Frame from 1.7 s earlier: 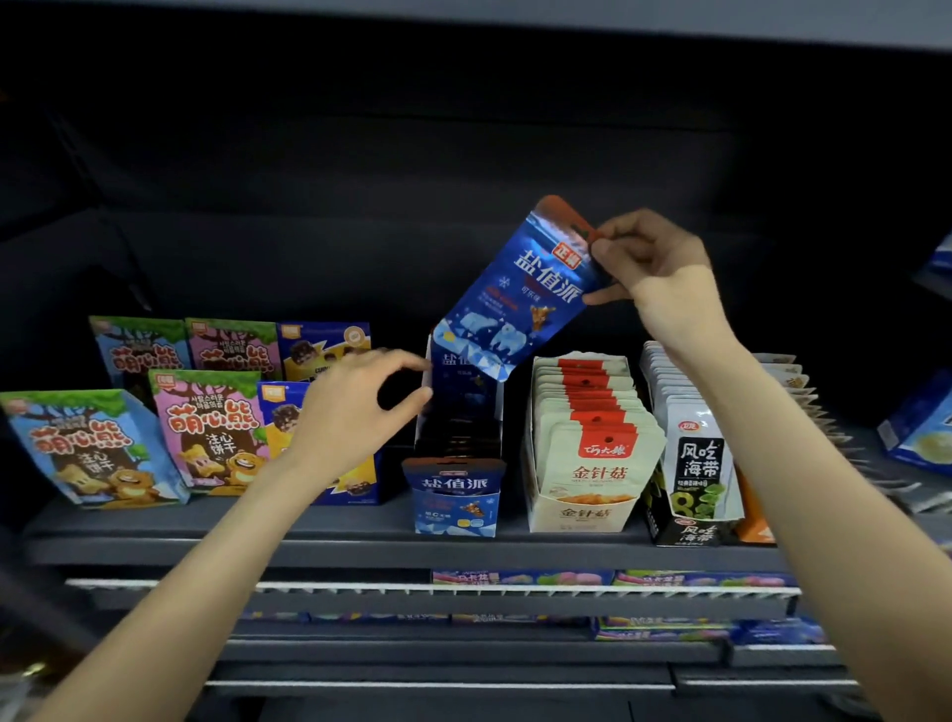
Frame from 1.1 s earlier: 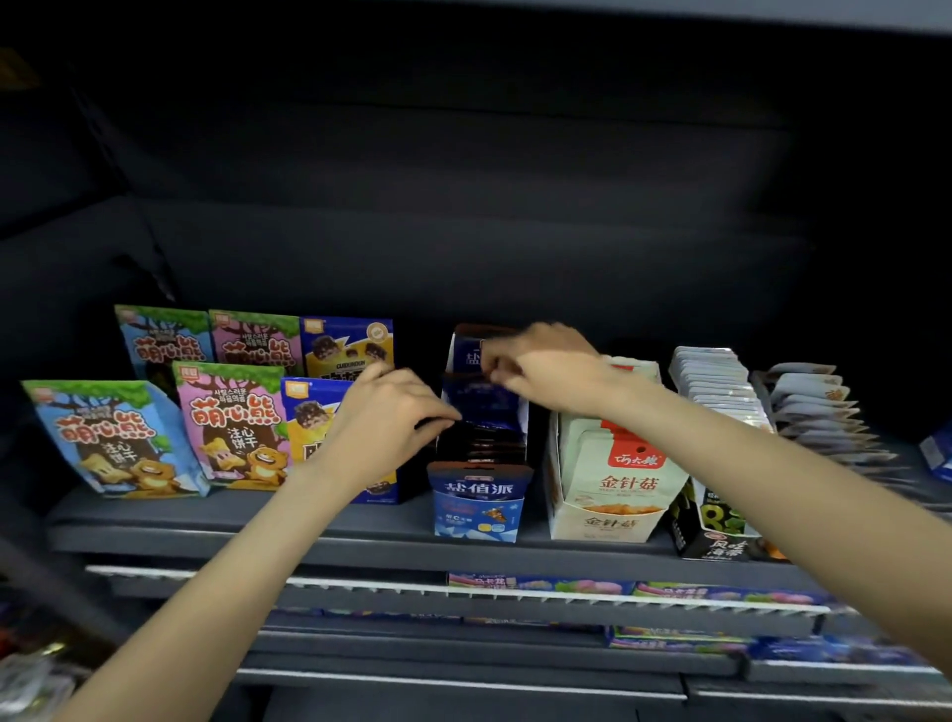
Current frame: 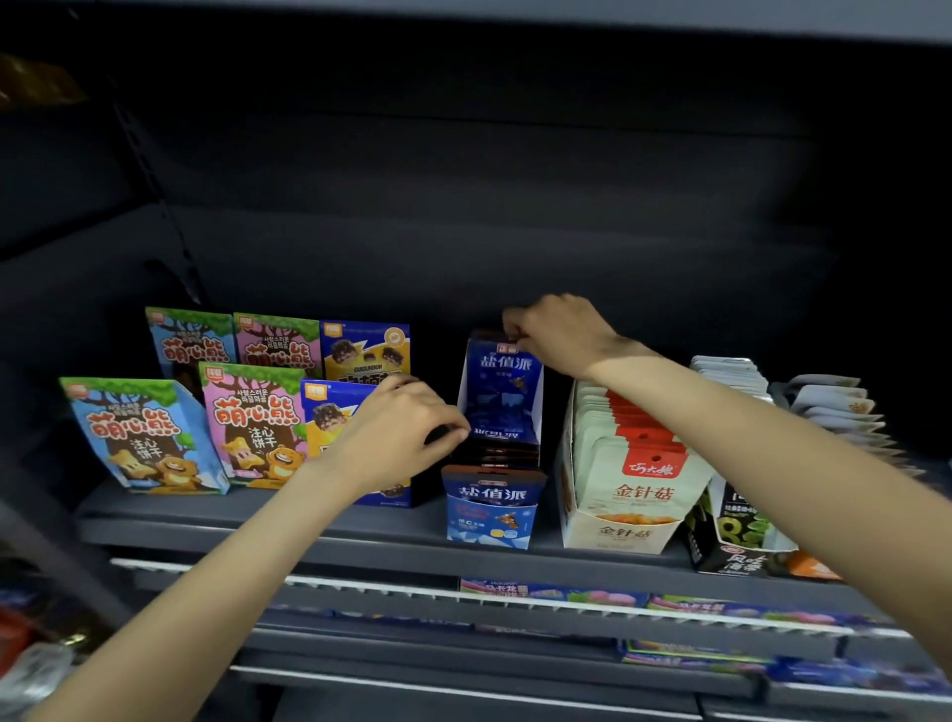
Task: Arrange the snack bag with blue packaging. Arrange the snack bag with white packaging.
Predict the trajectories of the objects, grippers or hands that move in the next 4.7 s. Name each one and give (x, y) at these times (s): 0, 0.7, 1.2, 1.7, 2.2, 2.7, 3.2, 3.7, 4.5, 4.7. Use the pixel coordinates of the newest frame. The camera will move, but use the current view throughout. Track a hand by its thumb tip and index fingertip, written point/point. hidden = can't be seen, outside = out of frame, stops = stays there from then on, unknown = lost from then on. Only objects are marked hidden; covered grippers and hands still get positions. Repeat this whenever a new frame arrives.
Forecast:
blue snack bag: (503, 383) (601, 331) (592, 329) (578, 367) (563, 355) (557, 330) (551, 320) (494, 387) (499, 380) (501, 379)
left hand: (464, 431)/(468, 428) (474, 372)/(491, 362) (466, 386)/(467, 380) (445, 386)/(457, 381) (469, 420)/(470, 401) (447, 376)/(447, 370) (456, 403)/(460, 377) (456, 444)/(464, 432) (550, 387)/(560, 378) (622, 438)/(640, 420)
right hand: (524, 331)/(513, 325) (616, 248)/(621, 244) (632, 253)/(636, 253) (639, 307)/(627, 291) (635, 308)/(636, 283) (646, 304)/(618, 280) (585, 264)/(591, 259) (508, 342)/(505, 343) (693, 392)/(684, 369) (727, 447)/(735, 432)

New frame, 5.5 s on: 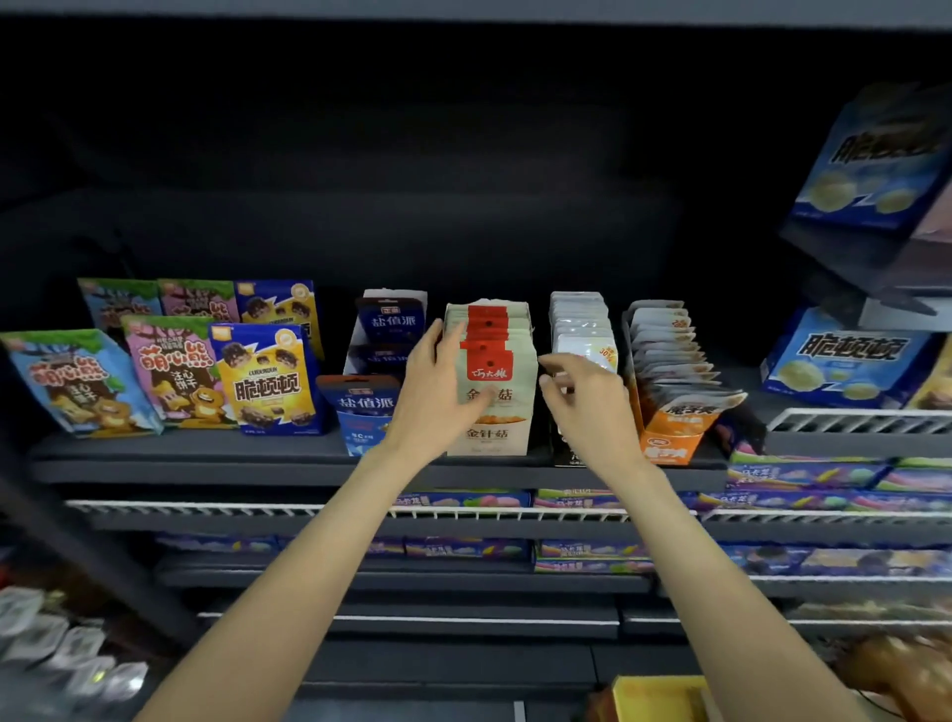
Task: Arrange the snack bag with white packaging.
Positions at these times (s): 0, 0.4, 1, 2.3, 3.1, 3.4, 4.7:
white enoki mushroom snack bag: hidden hidden (497, 348) (555, 232) (581, 342) (592, 376) (609, 237)
left hand: (494, 385)/(457, 311) (499, 393)/(479, 310) (502, 387)/(494, 326) (482, 296)/(460, 284) (480, 356)/(487, 331) (518, 417)/(515, 413) (476, 312)/(475, 294)
right hand: (545, 373)/(540, 353) (518, 303)/(504, 293) (524, 331)/(507, 331) (646, 211)/(638, 207) (681, 285)/(641, 296) (659, 329)/(650, 293) (680, 227)/(688, 224)

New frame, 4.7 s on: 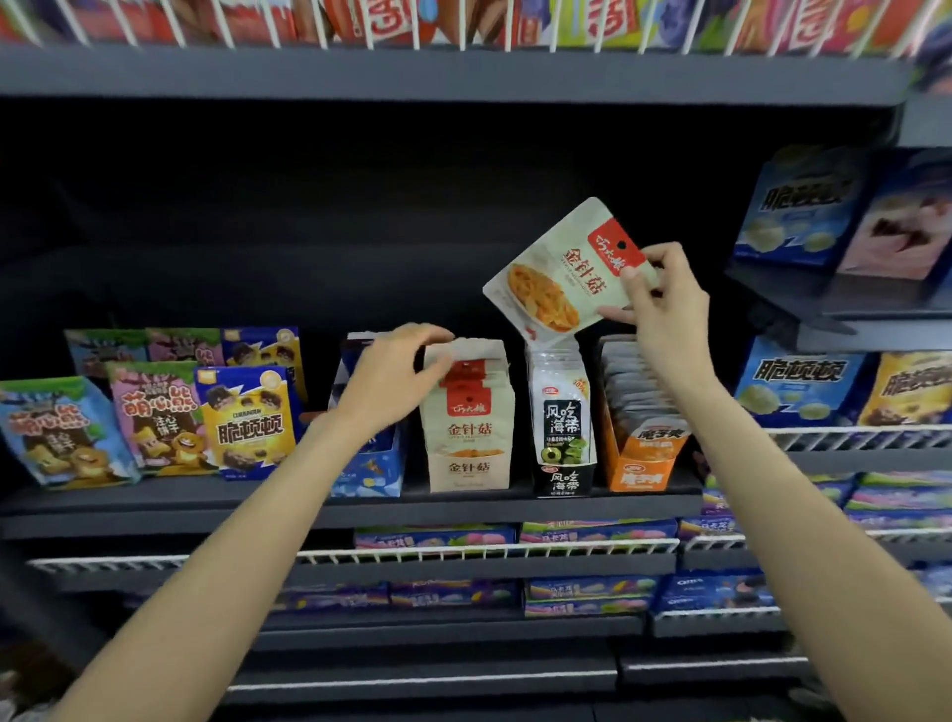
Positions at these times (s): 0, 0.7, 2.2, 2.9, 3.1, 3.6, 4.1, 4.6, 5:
white enoki mushroom snack bag: (570, 275) (465, 343) hidden hidden hidden hidden hidden hidden hidden
white enoki mushroom snack bag: hidden hidden (475, 349) (519, 295) (525, 290) (510, 300) (517, 338) (524, 303) (538, 277)
left hand: (453, 347)/(452, 331) (459, 395)/(469, 371) (461, 371)/(453, 333) (449, 326)/(452, 319) (449, 321)/(456, 304) (463, 308)/(462, 294) (462, 323)/(459, 306) (472, 343)/(490, 340) (433, 356)/(440, 341)
right hand: (630, 265)/(637, 263) (488, 312)/(486, 305) (499, 328)/(501, 328) (587, 279)/(586, 278) (594, 278)/(593, 278) (596, 261)/(569, 270) (582, 289)/(574, 298) (570, 301)/(583, 284) (594, 272)/(578, 270)

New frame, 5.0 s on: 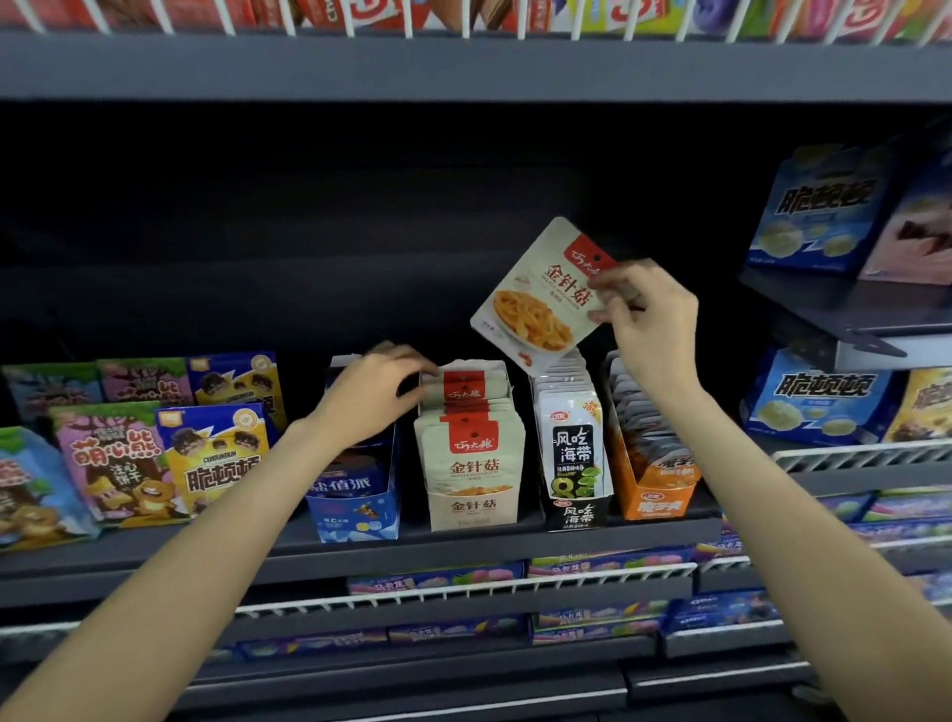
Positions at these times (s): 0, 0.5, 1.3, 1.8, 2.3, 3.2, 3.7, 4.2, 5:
white enoki mushroom snack bag: (546, 295) (479, 351) (461, 384) hidden hidden hidden hidden hidden hidden
white enoki mushroom snack bag: hidden hidden hidden (464, 391) (480, 344) (541, 322) (562, 364) (552, 372) (528, 328)
left hand: (430, 384)/(436, 366) (428, 406)/(447, 400) (426, 405)/(442, 397) (441, 399)/(448, 372) (439, 388)/(441, 372) (472, 360)/(474, 344) (462, 384)/(467, 379) (471, 421)/(478, 422) (457, 364)/(458, 355)
right hand: (609, 289)/(591, 287) (531, 331)/(510, 329) (486, 370)/(472, 375) (473, 386)/(463, 379) (514, 303)/(519, 298) (622, 308)/(623, 300) (636, 321)/(614, 321) (615, 324)/(608, 305) (604, 316)/(601, 317)

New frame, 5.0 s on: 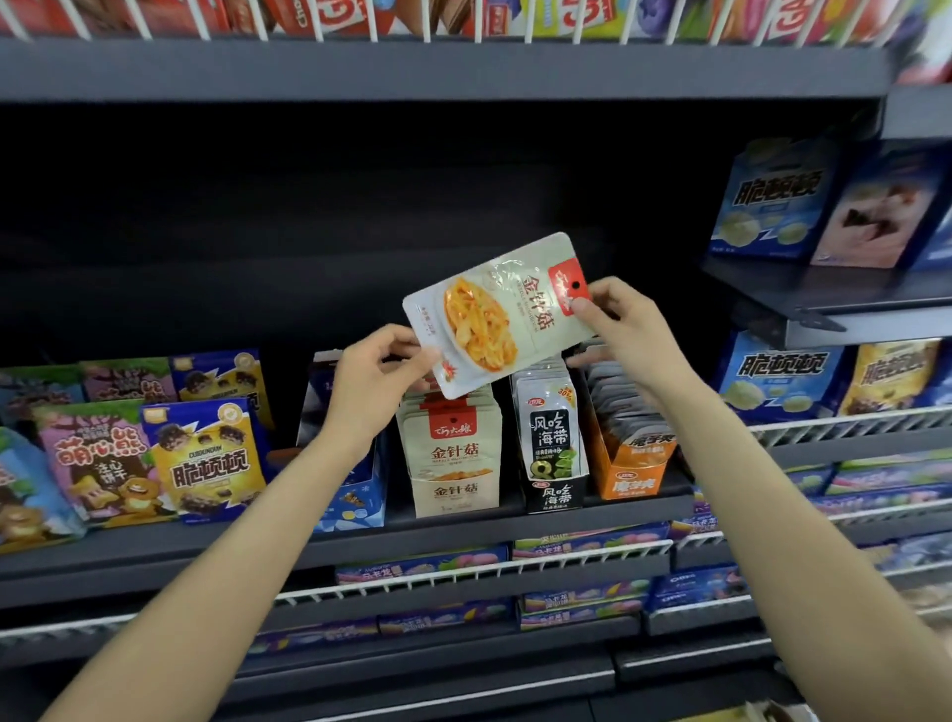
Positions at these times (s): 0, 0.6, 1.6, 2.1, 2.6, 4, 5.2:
white enoki mushroom snack bag: (501, 316) (497, 289) (446, 383) (446, 372) hidden hidden hidden
white enoki mushroom snack bag: hidden hidden hidden hidden (452, 390) (517, 324) (531, 331)
left hand: (435, 351)/(434, 343) (436, 400)/(438, 390) (427, 396)/(432, 402) (427, 382)/(430, 366) (436, 394)/(429, 359) (405, 365)/(445, 339) (453, 363)/(470, 364)
right hand: (572, 302)/(569, 304) (564, 270)/(564, 261) (453, 355)/(451, 346) (472, 385)/(462, 384) (467, 379)/(465, 376) (607, 296)/(586, 294) (604, 302)/(606, 288)

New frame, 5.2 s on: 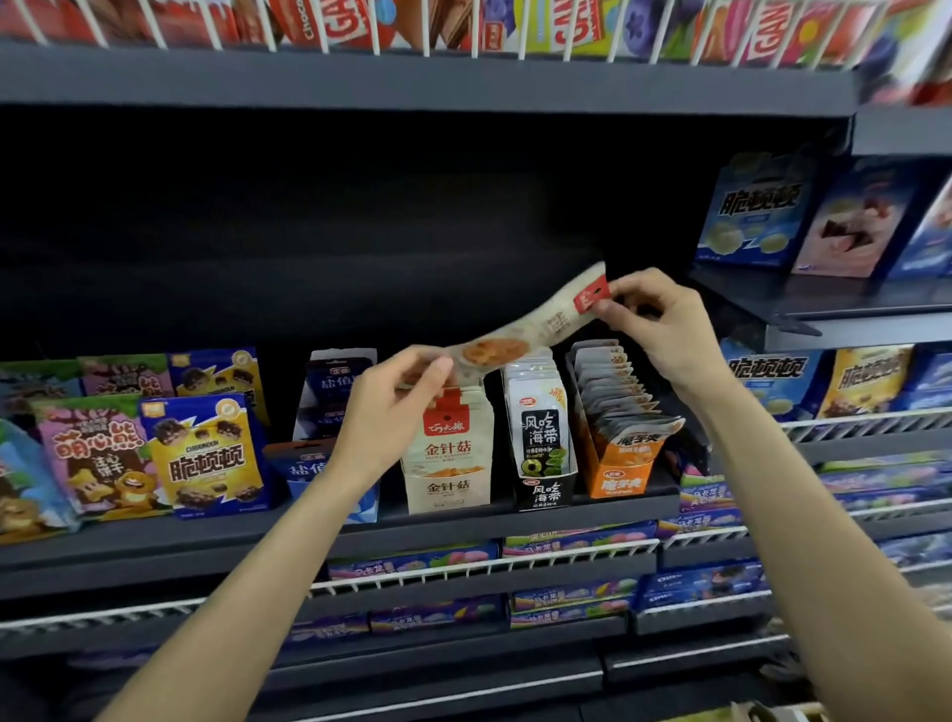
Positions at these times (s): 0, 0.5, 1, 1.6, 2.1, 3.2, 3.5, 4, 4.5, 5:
white enoki mushroom snack bag: (522, 330) (553, 284) (476, 319) (436, 377) (440, 376) (438, 369) hidden hidden hidden hidden
white enoki mushroom snack bag: hidden hidden hidden hidden hidden hidden (443, 392) (504, 311) (558, 318) (544, 335)
left hand: (447, 360)/(463, 361) (401, 369)/(417, 367) (413, 375)/(424, 392) (394, 376)/(402, 349) (410, 372)/(425, 371) (411, 369)/(419, 363) (427, 386)/(430, 366) (418, 358)/(425, 359) (425, 374)/(435, 373) (470, 369)/(469, 360)
right hand: (592, 304)/(594, 291) (612, 275)/(612, 270) (534, 295)/(532, 289) (451, 367)/(445, 365) (454, 361)/(457, 339) (457, 381)/(449, 379) (454, 379)/(452, 382) (549, 280)/(545, 274) (628, 291)/(625, 282) (617, 305)/(612, 295)

